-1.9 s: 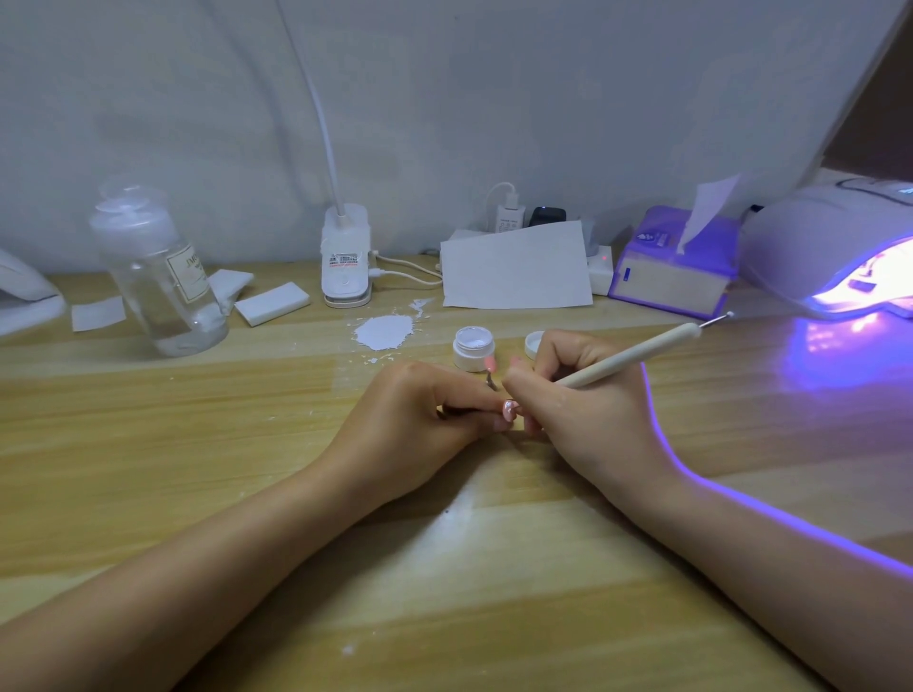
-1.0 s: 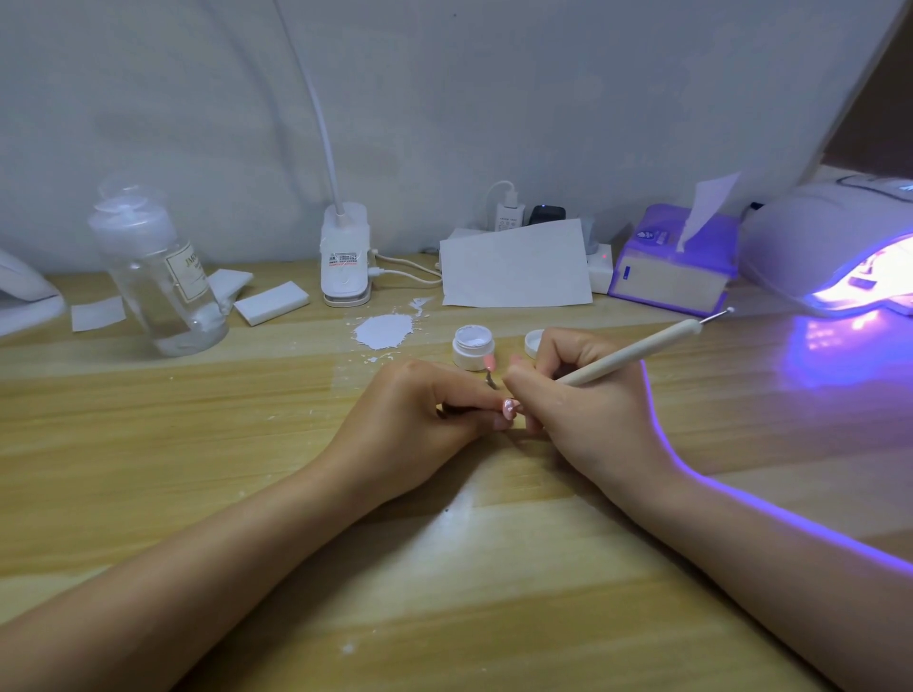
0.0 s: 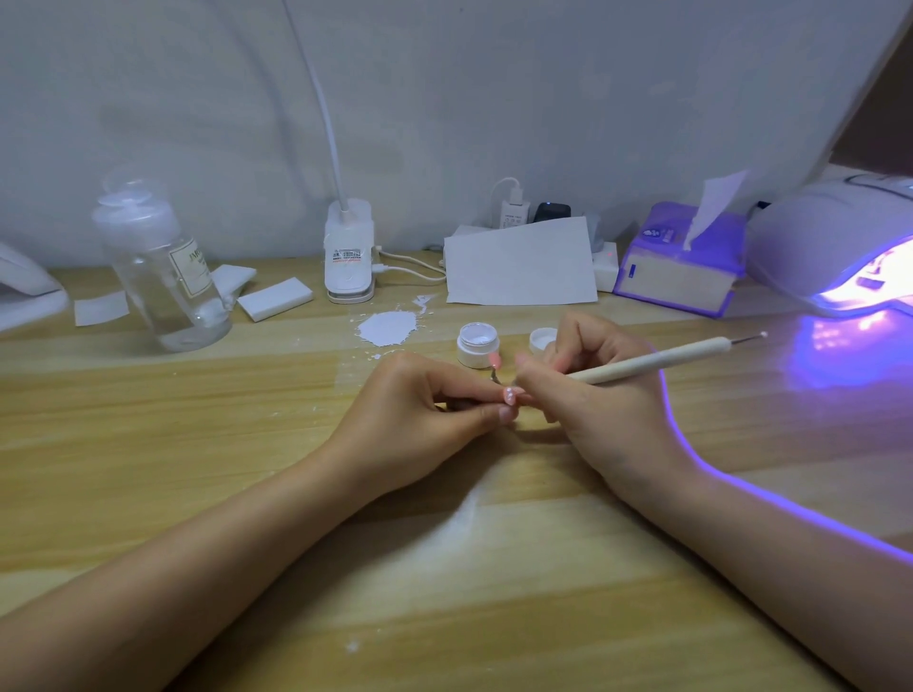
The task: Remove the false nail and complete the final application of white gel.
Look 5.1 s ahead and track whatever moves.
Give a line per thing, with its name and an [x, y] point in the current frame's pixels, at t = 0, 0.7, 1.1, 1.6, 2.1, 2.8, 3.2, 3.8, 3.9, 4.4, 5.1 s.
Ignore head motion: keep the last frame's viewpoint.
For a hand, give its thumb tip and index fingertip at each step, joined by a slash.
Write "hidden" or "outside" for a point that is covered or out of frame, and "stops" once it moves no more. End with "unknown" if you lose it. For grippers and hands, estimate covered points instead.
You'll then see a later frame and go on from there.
white dotting tool: [639, 365] [631, 360] [630, 361] [653, 361] [659, 386] [645, 365] [646, 364] [646, 365] [644, 365] [643, 363] [671, 366]
pink false nail on metal peg: [509, 397] [509, 397] [509, 400] [508, 398] [506, 390] [505, 396] [505, 398] [506, 398] [505, 398] [505, 399] [481, 349]
left hand: [514, 409]/[533, 396] [511, 410]/[527, 401] [511, 410]/[531, 405] [515, 408]/[537, 391] [518, 408]/[517, 393] [516, 415]/[516, 402] [515, 416]/[515, 402] [516, 418]/[514, 403] [514, 420]/[515, 404] [516, 419]/[514, 404] [499, 360]/[496, 349]
right hand: [505, 361]/[558, 382] [504, 373]/[555, 382] [503, 373]/[556, 385] [513, 328]/[574, 378] [505, 355]/[557, 371] [503, 365]/[568, 385] [510, 360]/[571, 385] [508, 356]/[573, 382] [510, 358]/[573, 383] [508, 356]/[573, 382] [535, 313]/[581, 365]

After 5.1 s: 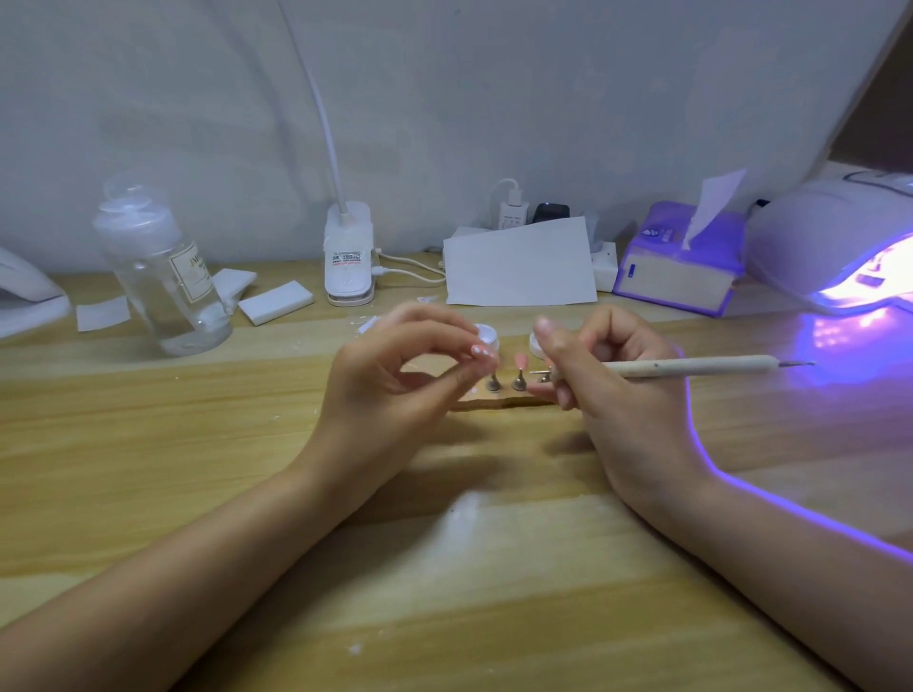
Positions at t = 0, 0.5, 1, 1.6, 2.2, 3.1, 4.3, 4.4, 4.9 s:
white dotting tool: [671, 367] [672, 363] [682, 360] [724, 345] [713, 351] [517, 268] [695, 385] [679, 370] [662, 368]
pink false nail on metal peg: [481, 351] [463, 369] stops
pink false nail on metal peg: [494, 370] [494, 370] [494, 370] [501, 359] [502, 359] [487, 352] [529, 410] [534, 416] [534, 419]
left hand: [499, 362]/[496, 351] [474, 376]/[471, 327] [479, 389]/[484, 338] [515, 378]/[506, 371] [500, 358]/[499, 359] [494, 369]/[502, 359] [530, 422]/[537, 421] [542, 424]/[545, 433] [534, 428]/[541, 429]
right hand: [534, 315]/[581, 366] [544, 309]/[585, 357] [559, 294]/[585, 353] [616, 273]/[645, 327] [582, 280]/[624, 320] [466, 293]/[495, 303] [558, 338]/[586, 380] [544, 341]/[587, 389] [534, 357]/[586, 399]

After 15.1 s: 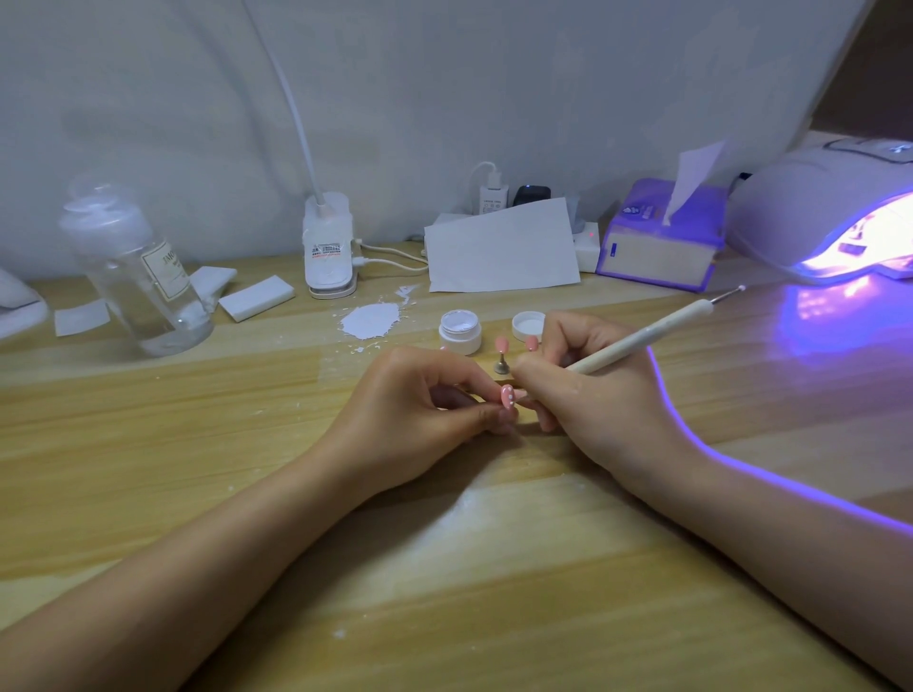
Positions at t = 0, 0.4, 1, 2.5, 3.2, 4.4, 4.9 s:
white dotting tool: [629, 342] [628, 343] [630, 342] [549, 203] [631, 345] stops
right hand: [504, 357]/[551, 384] [505, 360]/[548, 385] [508, 360]/[551, 384] [444, 187]/[468, 242] [504, 342]/[554, 375] [501, 356]/[552, 376] [501, 359]/[549, 377]

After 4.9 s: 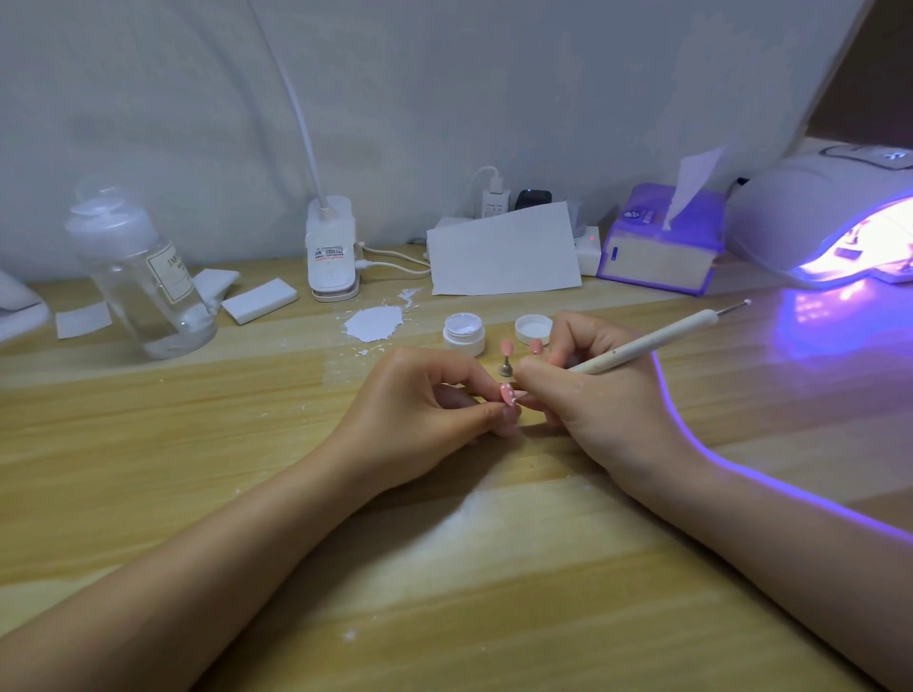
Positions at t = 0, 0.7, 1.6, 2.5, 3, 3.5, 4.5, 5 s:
white dotting tool: [632, 348] [631, 349] [677, 342] [670, 339] [672, 340] [667, 341] stops
pink false nail on metal peg: [508, 394] [507, 394] [496, 340] [480, 351] [460, 360] [460, 360] hidden hidden
pink false nail on metal peg: [506, 350] [506, 350] [506, 350] [506, 350] [506, 350] [487, 350] [486, 372] [506, 393]
left hand: [517, 408]/[519, 409] [517, 408]/[522, 410] [505, 345]/[508, 338] [498, 371]/[490, 334] [480, 388]/[478, 342] [494, 369]/[488, 361] [477, 363]/[483, 364] [511, 409]/[525, 393]
right hand: [506, 362]/[555, 379] [509, 363]/[558, 382] [553, 310]/[599, 347] [544, 314]/[577, 360] [544, 313]/[584, 347] [542, 316]/[572, 349] [536, 321]/[582, 358] [542, 295]/[563, 341]

